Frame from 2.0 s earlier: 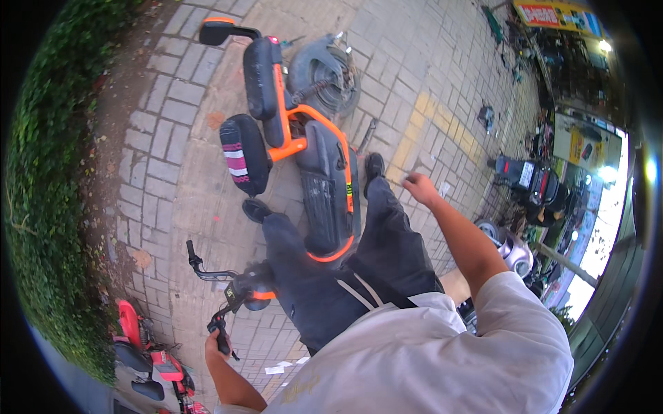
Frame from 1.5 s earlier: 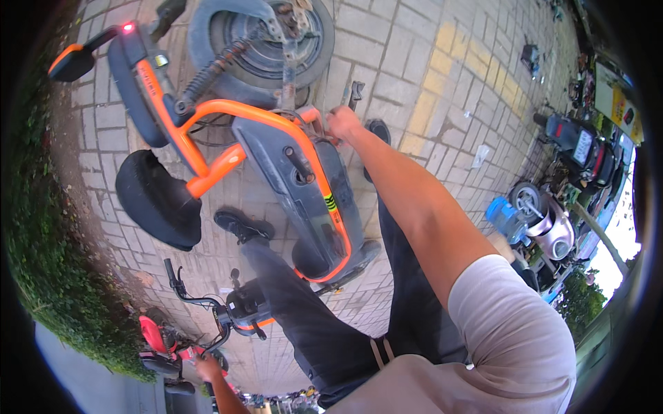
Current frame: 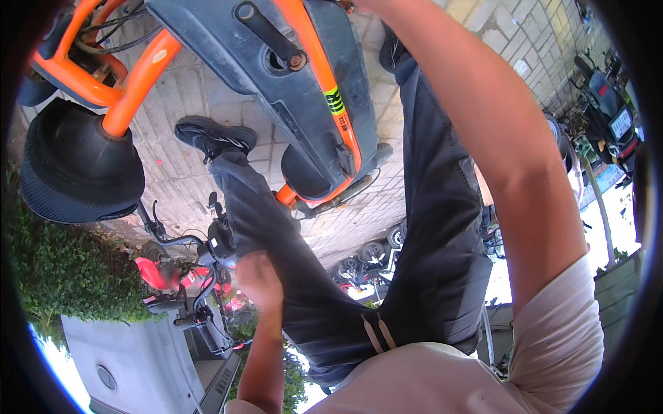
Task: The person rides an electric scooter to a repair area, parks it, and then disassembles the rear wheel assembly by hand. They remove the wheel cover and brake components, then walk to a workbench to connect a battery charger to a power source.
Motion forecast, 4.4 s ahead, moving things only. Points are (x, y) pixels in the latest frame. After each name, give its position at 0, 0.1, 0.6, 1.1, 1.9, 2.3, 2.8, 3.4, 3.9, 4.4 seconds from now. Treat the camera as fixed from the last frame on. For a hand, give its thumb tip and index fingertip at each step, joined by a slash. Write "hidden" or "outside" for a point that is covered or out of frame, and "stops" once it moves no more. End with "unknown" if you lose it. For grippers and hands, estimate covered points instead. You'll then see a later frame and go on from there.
left hand: (261, 257)/(262, 255) (261, 258)/(263, 256) (270, 255)/(271, 253) (272, 254)/(271, 253) (272, 247)/(269, 247) (280, 235)/(276, 236) stops

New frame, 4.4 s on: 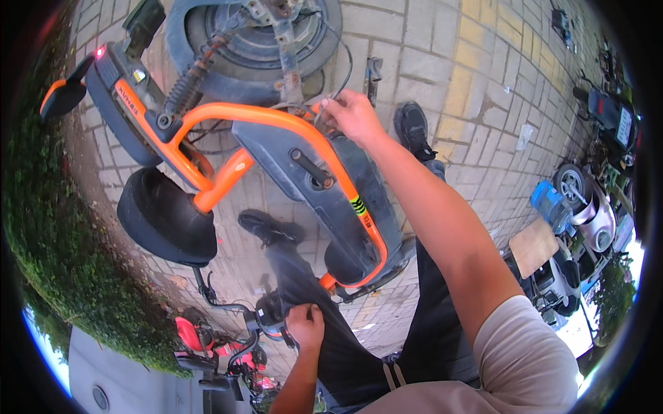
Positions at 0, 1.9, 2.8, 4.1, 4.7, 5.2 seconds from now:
left hand: (315, 307)/(312, 307) (467, 327)/(469, 320) (472, 258)/(473, 250) (431, 282)/(429, 277) (431, 283)/(429, 281) (419, 286)/(418, 282)
right hand: (323, 101)/(325, 105) (474, 183)/(474, 166) (431, 244)/(424, 229) (307, 279)/(297, 277) (305, 284)/(296, 281) (304, 281)/(296, 284)

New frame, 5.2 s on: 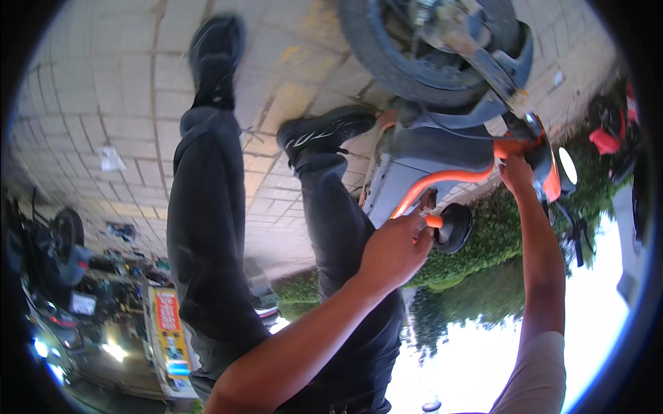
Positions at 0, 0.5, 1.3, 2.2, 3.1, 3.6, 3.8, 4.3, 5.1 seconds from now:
left hand: (427, 232)/(422, 231) (452, 230)/(442, 233) (425, 255)/(415, 253) unknown
right hand: (499, 164)/(507, 161) (503, 162)/(512, 162) (490, 146)/(495, 148) (415, 241)/(405, 236) (572, 234)/(573, 215) (563, 158)/(562, 151) (562, 158)/(561, 156) (560, 180)/(560, 183) (561, 183)/(558, 183)

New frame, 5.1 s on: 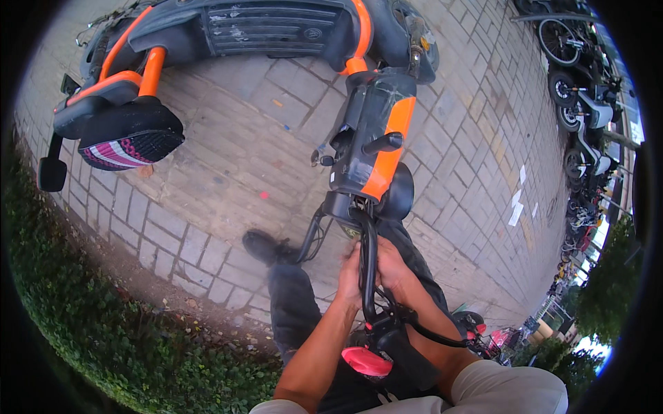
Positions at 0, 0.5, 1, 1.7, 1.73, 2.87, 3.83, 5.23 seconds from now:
thin black brake cable: (363, 267) (363, 264) (357, 265) (379, 241) (380, 241) (374, 231) (381, 244) (363, 254)
left hand: (357, 246)/(368, 255) (358, 257)/(369, 255) (346, 253)/(349, 260) (356, 235)/(377, 244) (356, 234)/(377, 243) (371, 237)/(371, 250) (371, 241)/(361, 235) (101, 88)/(102, 89)
right hand: (364, 239)/(355, 244) (363, 249)/(355, 253) (374, 246)/(366, 253) (389, 242)/(388, 264) (389, 242)/(388, 265) (380, 238)/(380, 259) (383, 235)/(386, 257) (357, 268)/(352, 277)

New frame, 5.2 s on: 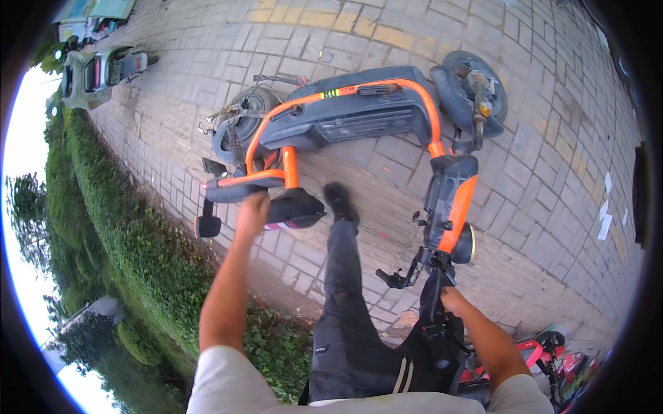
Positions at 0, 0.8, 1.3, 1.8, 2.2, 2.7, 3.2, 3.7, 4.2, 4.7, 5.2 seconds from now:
thin black brake cable: (445, 282) (274, 116) (273, 119) (275, 110) (277, 107) (281, 103) (282, 104) (273, 108) (462, 298) (454, 306) (457, 300)
left hand: (269, 201)/(267, 197) (269, 119)/(267, 120) (272, 122)/(275, 124) (274, 114)/(273, 119) (276, 113)/(277, 118) (274, 113)/(272, 117) (276, 110)/(274, 114) (268, 115)/(267, 116) (257, 124)/(255, 120) (257, 142)/(254, 139) (260, 184)/(261, 180)
right hand: (440, 291)/(436, 297) (455, 311)/(453, 315) (454, 303)/(452, 306) (459, 297)/(458, 311) (452, 295)/(452, 307) (455, 296)/(454, 310) (453, 295)/(454, 305) (457, 287)/(457, 302) (466, 304)/(467, 311) (450, 320)/(458, 320) (466, 318)/(469, 323)

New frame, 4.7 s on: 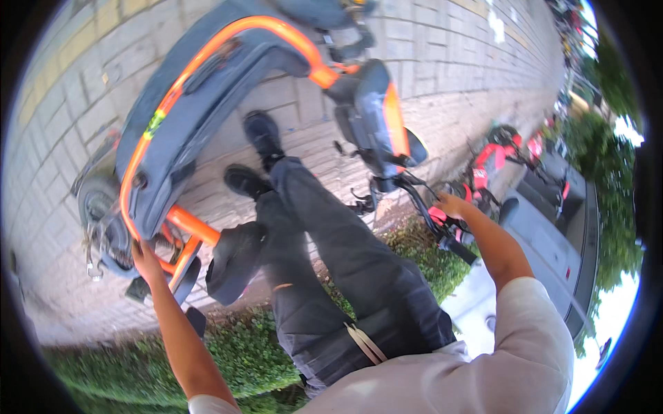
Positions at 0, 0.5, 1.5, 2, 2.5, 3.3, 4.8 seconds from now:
thin black brake cable: (427, 188) (428, 184) (416, 185) (419, 195) (401, 188) (420, 198) (426, 203)
left hand: (142, 239)/(135, 236) (193, 272)/(185, 264) (385, 279)/(378, 270) (432, 207)/(428, 194) (395, 179)/(397, 168) (443, 207)/(430, 210) (459, 236)/(446, 238)
right hand: (435, 203)/(439, 195) (447, 194)/(450, 193) (420, 195)/(417, 199) (419, 202)/(416, 208) (404, 214)/(394, 213) (419, 206)/(418, 213) (428, 221)/(426, 216)

